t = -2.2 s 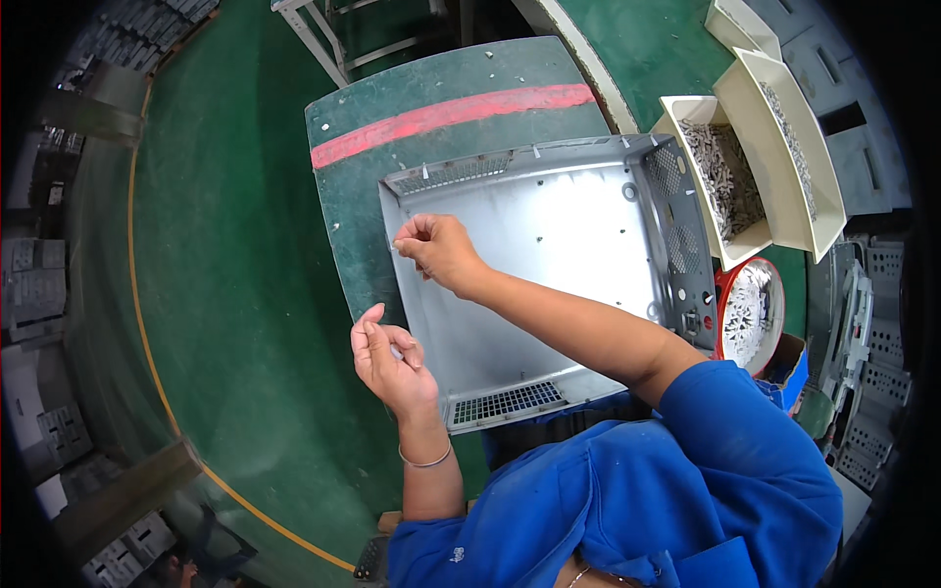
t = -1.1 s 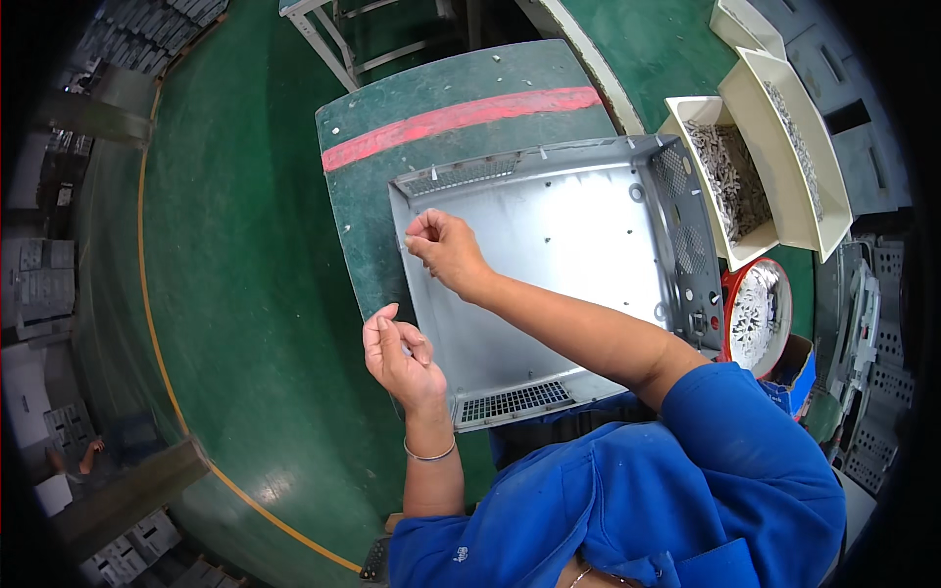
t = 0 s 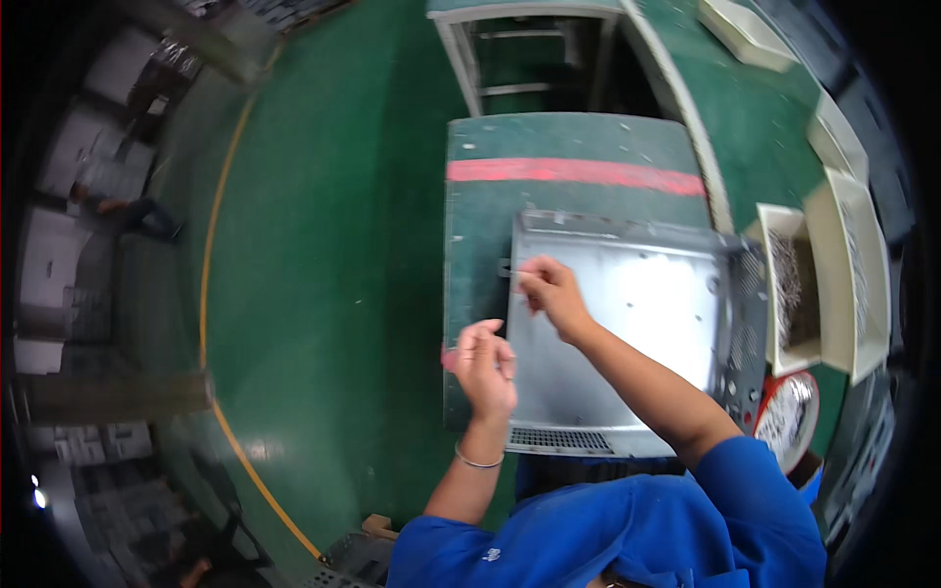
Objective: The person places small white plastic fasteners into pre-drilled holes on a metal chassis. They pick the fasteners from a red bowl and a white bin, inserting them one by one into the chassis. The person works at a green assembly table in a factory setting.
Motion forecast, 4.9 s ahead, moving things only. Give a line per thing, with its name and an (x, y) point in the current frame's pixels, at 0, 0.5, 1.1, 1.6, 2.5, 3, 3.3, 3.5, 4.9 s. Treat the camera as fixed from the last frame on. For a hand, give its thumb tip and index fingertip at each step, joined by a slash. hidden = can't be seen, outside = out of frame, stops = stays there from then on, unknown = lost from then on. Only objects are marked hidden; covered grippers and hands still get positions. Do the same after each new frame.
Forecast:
handful of white fasteners: hidden hidden hidden (587, 375) (600, 370) (605, 376) (612, 366) (605, 378) (604, 377)
small white plastic fastener: hidden hidden hidden (599, 364) (695, 314) (689, 310) hidden hidden hidden
small white plastic fastener: hidden hidden hidden hidden hidden hidden hidden (617, 356) (716, 345)
left hand: (482, 330)/(494, 325) (494, 324)/(506, 320) (542, 353)/(557, 345) (594, 340)/(594, 334) (606, 354)/(613, 344) (614, 351)/(621, 347) (609, 341)/(622, 341) (612, 349)/(619, 340) (611, 358)/(621, 356)
right hand: (519, 274)/(520, 277) (527, 251)/(529, 278) (574, 348)/(570, 343) (602, 374)/(605, 367) (701, 317)/(702, 316) (695, 311)/(700, 317) (659, 329)/(661, 327) (616, 364)/(614, 357) (714, 347)/(719, 348)

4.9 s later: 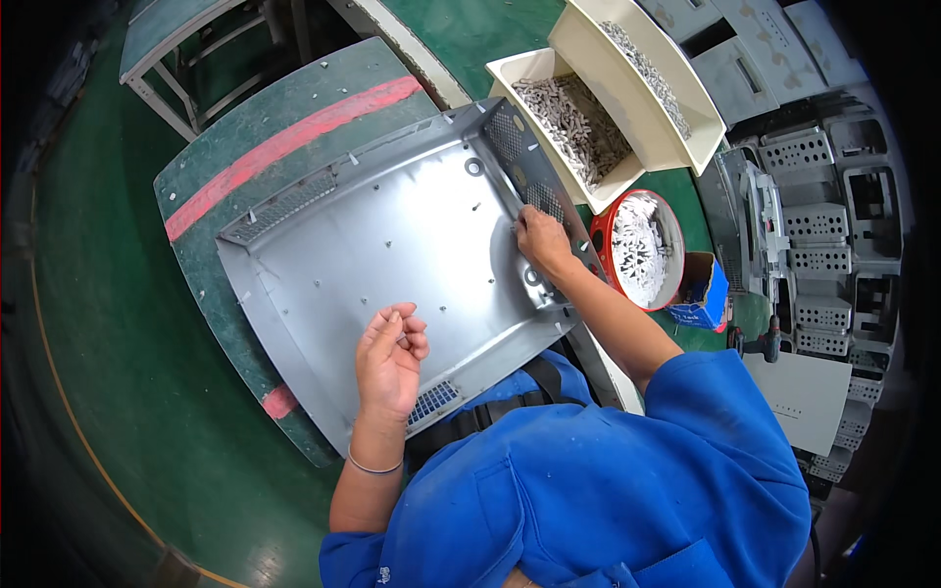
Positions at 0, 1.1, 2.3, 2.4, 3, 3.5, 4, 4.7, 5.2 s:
small white plastic fastener: hidden (453, 288) (495, 279) (495, 279) (492, 280) hidden hidden (487, 277) (487, 277)
left hand: (396, 316)/(407, 305) (405, 310)/(422, 300) (395, 314)/(395, 296) (394, 313)/(394, 297) (396, 313)/(395, 292) (430, 320)/(391, 286) (431, 331)/(386, 288) (442, 334)/(422, 294) (443, 335)/(424, 295)
right hand: (518, 224)/(525, 222) (463, 287)/(463, 284) (500, 282)/(505, 279) (502, 283)/(507, 280) (496, 282)/(506, 281) (438, 319)/(441, 314) (422, 308)/(423, 305) (481, 146)/(479, 142) (484, 146)/(482, 143)

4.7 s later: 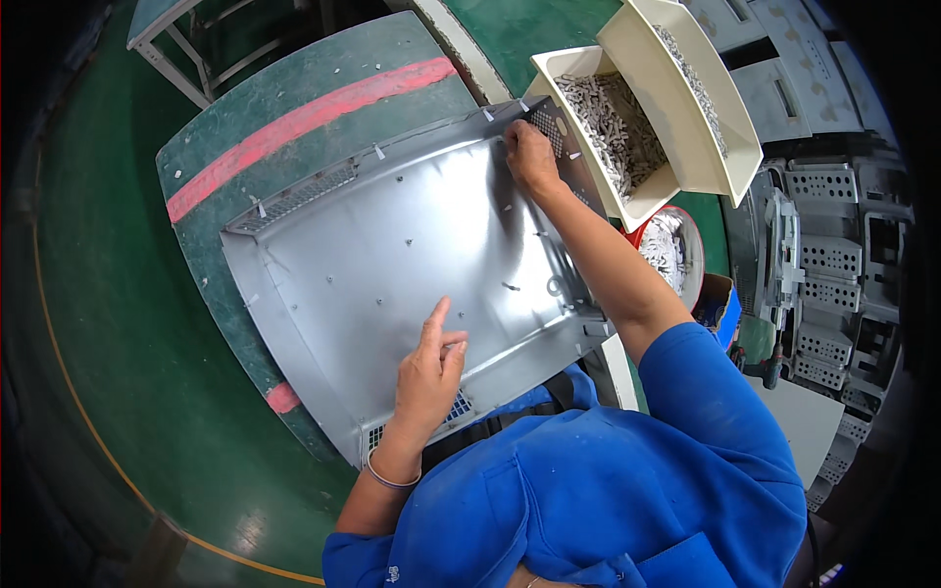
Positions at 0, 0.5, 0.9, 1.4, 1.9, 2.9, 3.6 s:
right hand: (513, 140)/(512, 136) (517, 141)/(515, 138) (515, 138)/(513, 136) (515, 138)/(513, 133) (505, 142)/(510, 142) (500, 138)/(505, 140) (686, 119)/(678, 113)

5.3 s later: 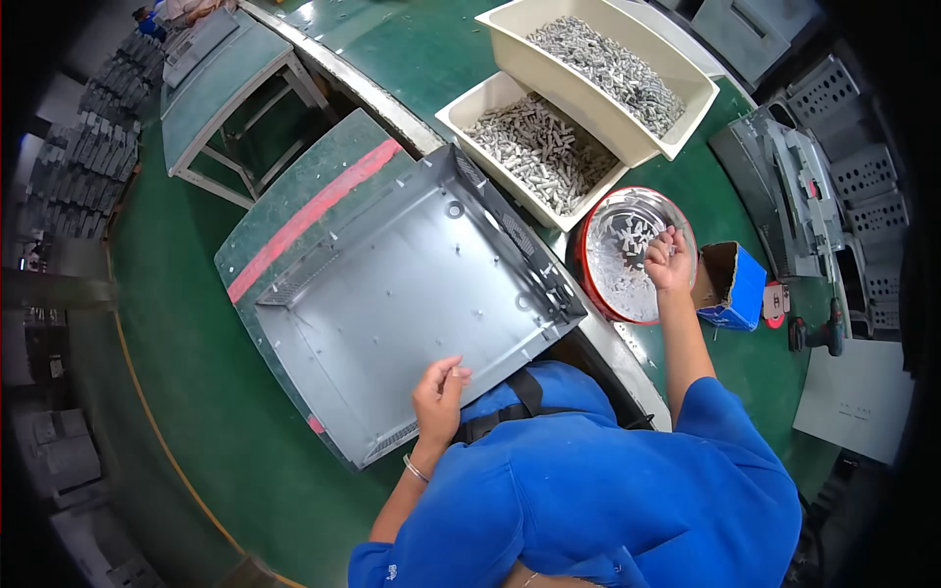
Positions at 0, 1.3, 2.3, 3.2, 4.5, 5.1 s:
gray metal chassis: (416, 301) (407, 317) (398, 319) stops
small white plastic fastener: (478, 313) (423, 347) (437, 340) stops
left hand: (454, 369)/(460, 361) (300, 393)/(312, 392) (346, 413)/(351, 410) stops
right hand: (679, 227)/(668, 224) (406, 284)/(398, 279) (393, 230)/(393, 225) (396, 232)/(392, 231) (413, 275)/(405, 275) (421, 286)/(413, 282)

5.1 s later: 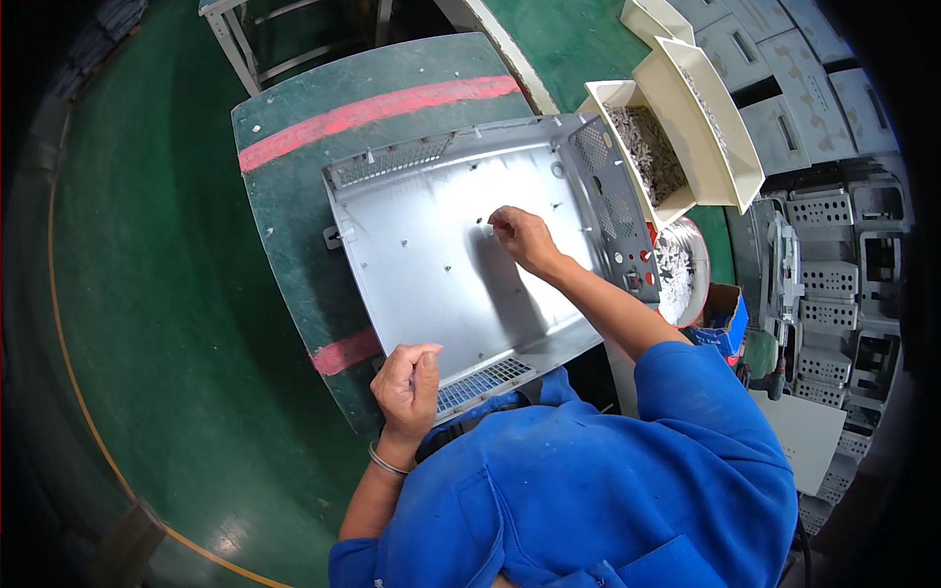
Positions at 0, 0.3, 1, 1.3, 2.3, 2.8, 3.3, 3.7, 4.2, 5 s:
handful of white fasteners: hidden hidden hidden hidden hidden hidden (390, 383) (393, 381) (375, 364) hidden
small white plastic fastener: hidden hidden hidden hidden hidden hidden hidden (384, 345) (373, 271) (340, 200)
left hand: (428, 354)/(433, 351) (424, 355)/(429, 353) (424, 354)/(429, 352) (416, 353)/(424, 351) (414, 352)/(421, 349) (368, 359)/(391, 355) (364, 347)/(389, 315) (372, 341)/(368, 306) (365, 333)/(355, 303) (395, 349)/(401, 333)
right hand: (503, 229)/(495, 221) (522, 262)/(516, 259) (525, 298)/(521, 293) (492, 351)/(486, 345) (490, 357)/(490, 352) (481, 358)/(488, 344) (480, 361)/(484, 345) (396, 352)/(392, 350) (378, 265)/(375, 264) (351, 205)/(347, 203)

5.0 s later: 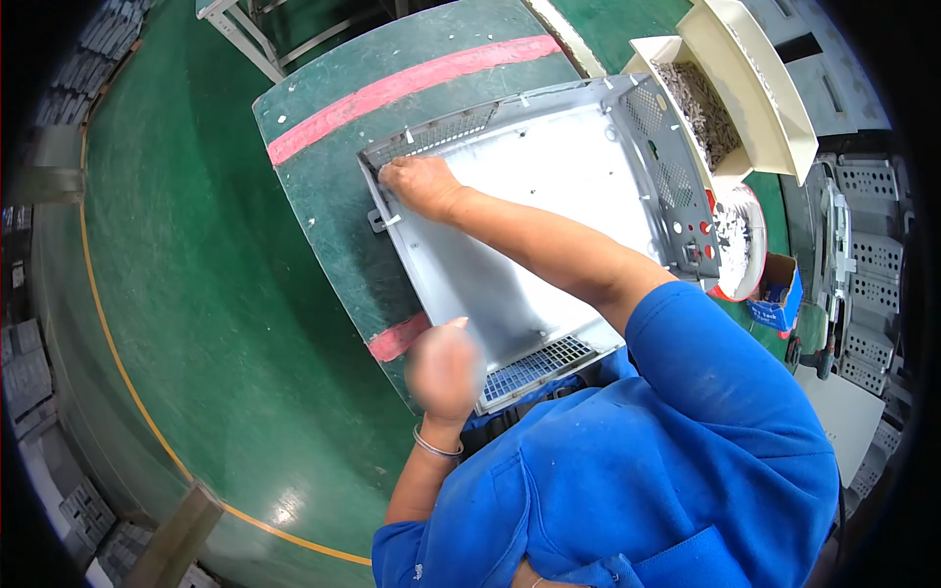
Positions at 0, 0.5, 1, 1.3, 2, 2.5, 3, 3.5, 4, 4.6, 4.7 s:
handful of white fasteners: hidden hidden hidden (383, 370) (403, 377) (407, 378) (411, 380) (414, 382) hidden hidden hidden
left hand: (452, 338)/(457, 321) (442, 337)/(454, 329) (402, 341)/(416, 327) (351, 349)/(369, 335) (368, 365)/(402, 373) (372, 348)/(408, 356) (377, 362)/(393, 348) (392, 357)/(407, 357) (409, 370)/(427, 331) (410, 376)/(430, 369) (399, 374)/(420, 370)
right hand: (394, 184)/(390, 181) (392, 187)/(388, 182) (395, 186)/(393, 184) (394, 192)/(392, 192) (405, 198)/(408, 187) (452, 355)/(457, 346) (453, 344)/(462, 347) (448, 340)/(462, 358) (453, 340)/(459, 343) (496, 371)/(496, 371) (517, 378)/(513, 377)

